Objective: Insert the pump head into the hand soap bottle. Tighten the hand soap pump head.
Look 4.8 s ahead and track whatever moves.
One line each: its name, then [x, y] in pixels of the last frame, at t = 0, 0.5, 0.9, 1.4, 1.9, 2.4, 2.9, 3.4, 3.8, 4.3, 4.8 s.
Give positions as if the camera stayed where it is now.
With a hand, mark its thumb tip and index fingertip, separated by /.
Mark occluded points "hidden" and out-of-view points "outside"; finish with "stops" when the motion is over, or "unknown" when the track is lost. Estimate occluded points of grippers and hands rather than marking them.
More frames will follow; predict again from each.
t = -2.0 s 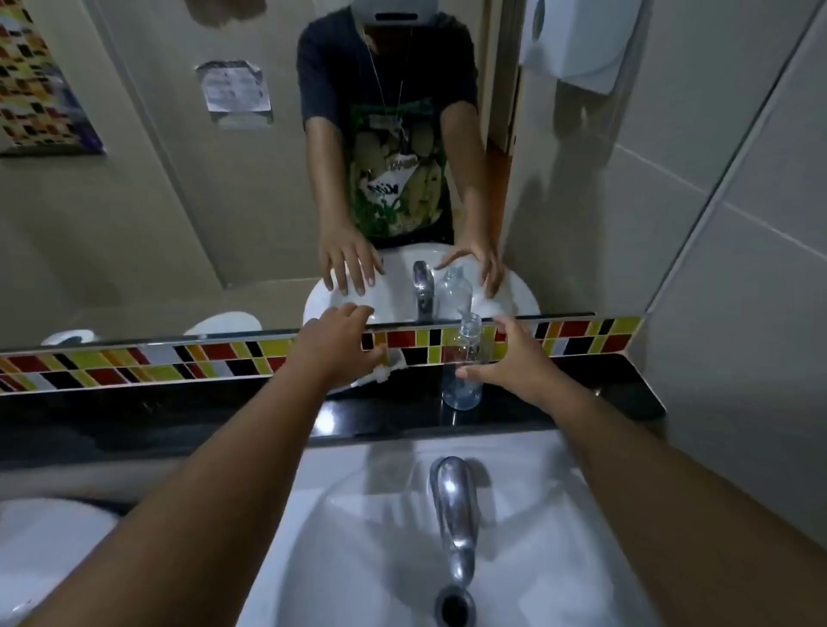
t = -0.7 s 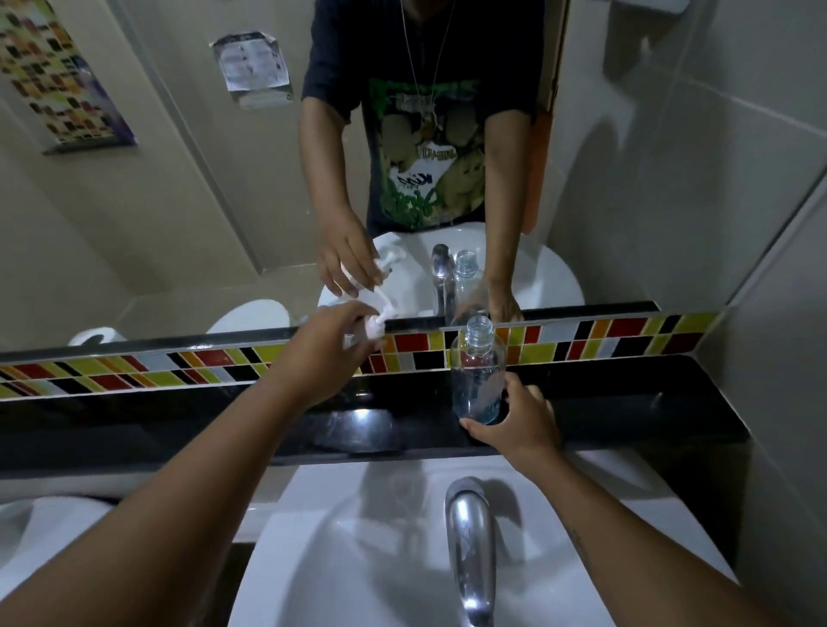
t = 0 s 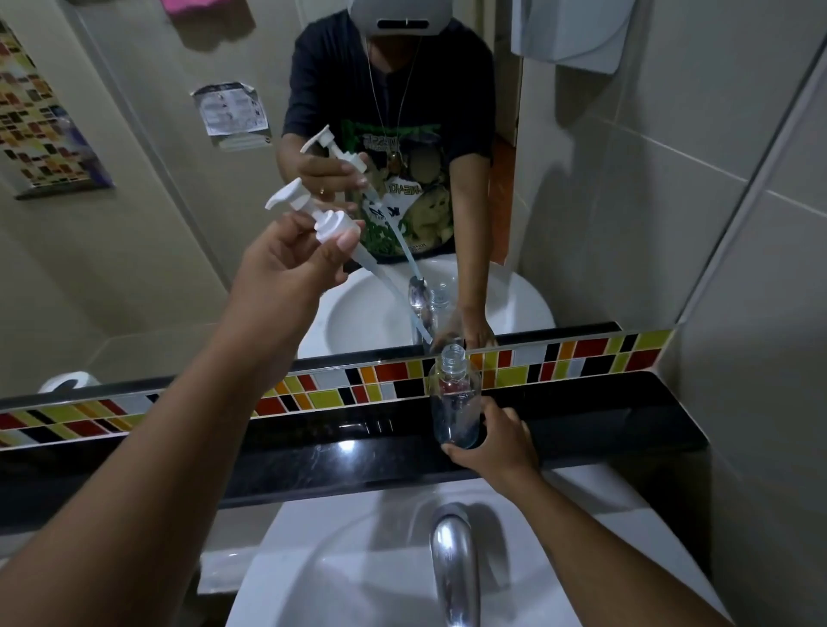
white soap pump head with tube: [335, 229] [371, 237] [434, 296] [453, 339] [452, 349] stops
left hand: [350, 237]/[348, 218] [383, 246]/[380, 232] [447, 311]/[441, 297] [467, 354]/[460, 339] [466, 365]/[460, 347] [474, 383]/[444, 335] [470, 452]/[445, 382] [471, 439]/[448, 403] stops
right hand: [443, 449]/[471, 412] [444, 450]/[470, 415] [443, 450]/[471, 413] [444, 450]/[472, 413] [445, 449]/[472, 411] [441, 448]/[469, 409] [496, 406]/[505, 384] [435, 354]/[445, 332] [443, 354]/[442, 334] [438, 362]/[449, 326] [435, 362]/[452, 321]

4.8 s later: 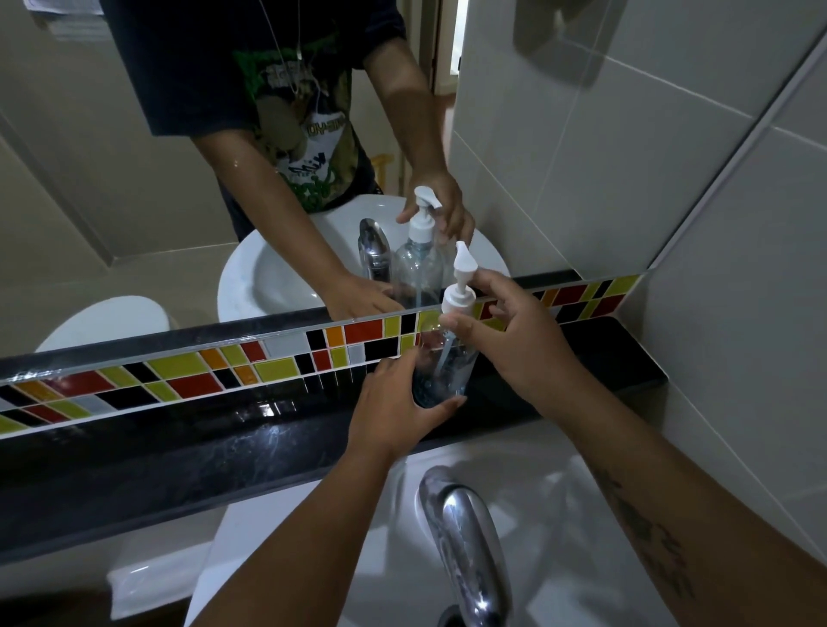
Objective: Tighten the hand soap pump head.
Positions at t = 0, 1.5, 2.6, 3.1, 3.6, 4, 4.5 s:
right hand: [444, 316]/[456, 266] [430, 310]/[464, 287] [429, 309]/[464, 289] [437, 308]/[458, 286] [438, 307]/[459, 288] [449, 311]/[445, 286] [445, 311]/[444, 291]

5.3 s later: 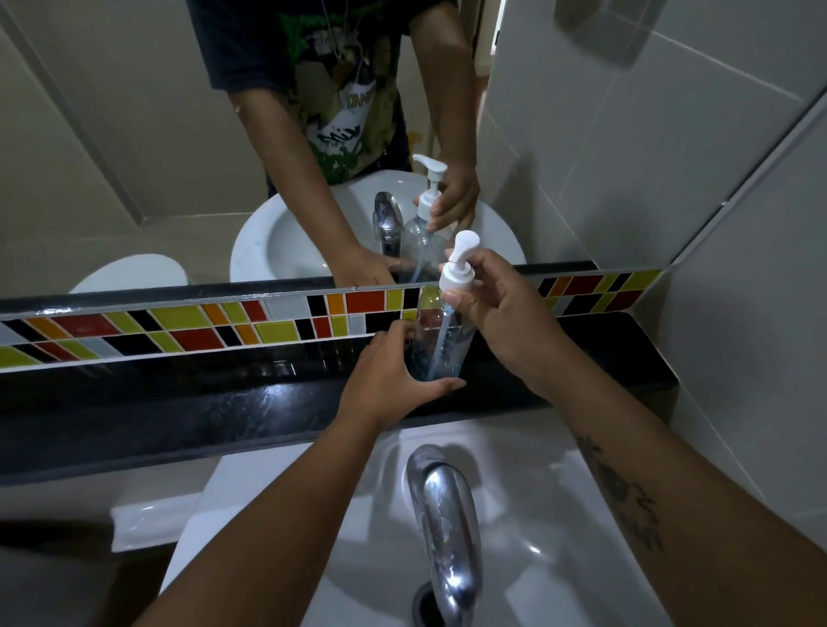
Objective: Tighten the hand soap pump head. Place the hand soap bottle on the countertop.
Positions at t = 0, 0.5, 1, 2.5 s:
clear plastic hand soap bottle: [441, 336] [441, 338] [422, 338] [405, 327]
left hand: [465, 387]/[423, 339] [429, 390]/[395, 328] [410, 376]/[403, 335] [348, 368]/[311, 341]
right hand: [442, 293]/[442, 257] [466, 370]/[475, 324] [435, 374]/[437, 334] [457, 356]/[470, 332]

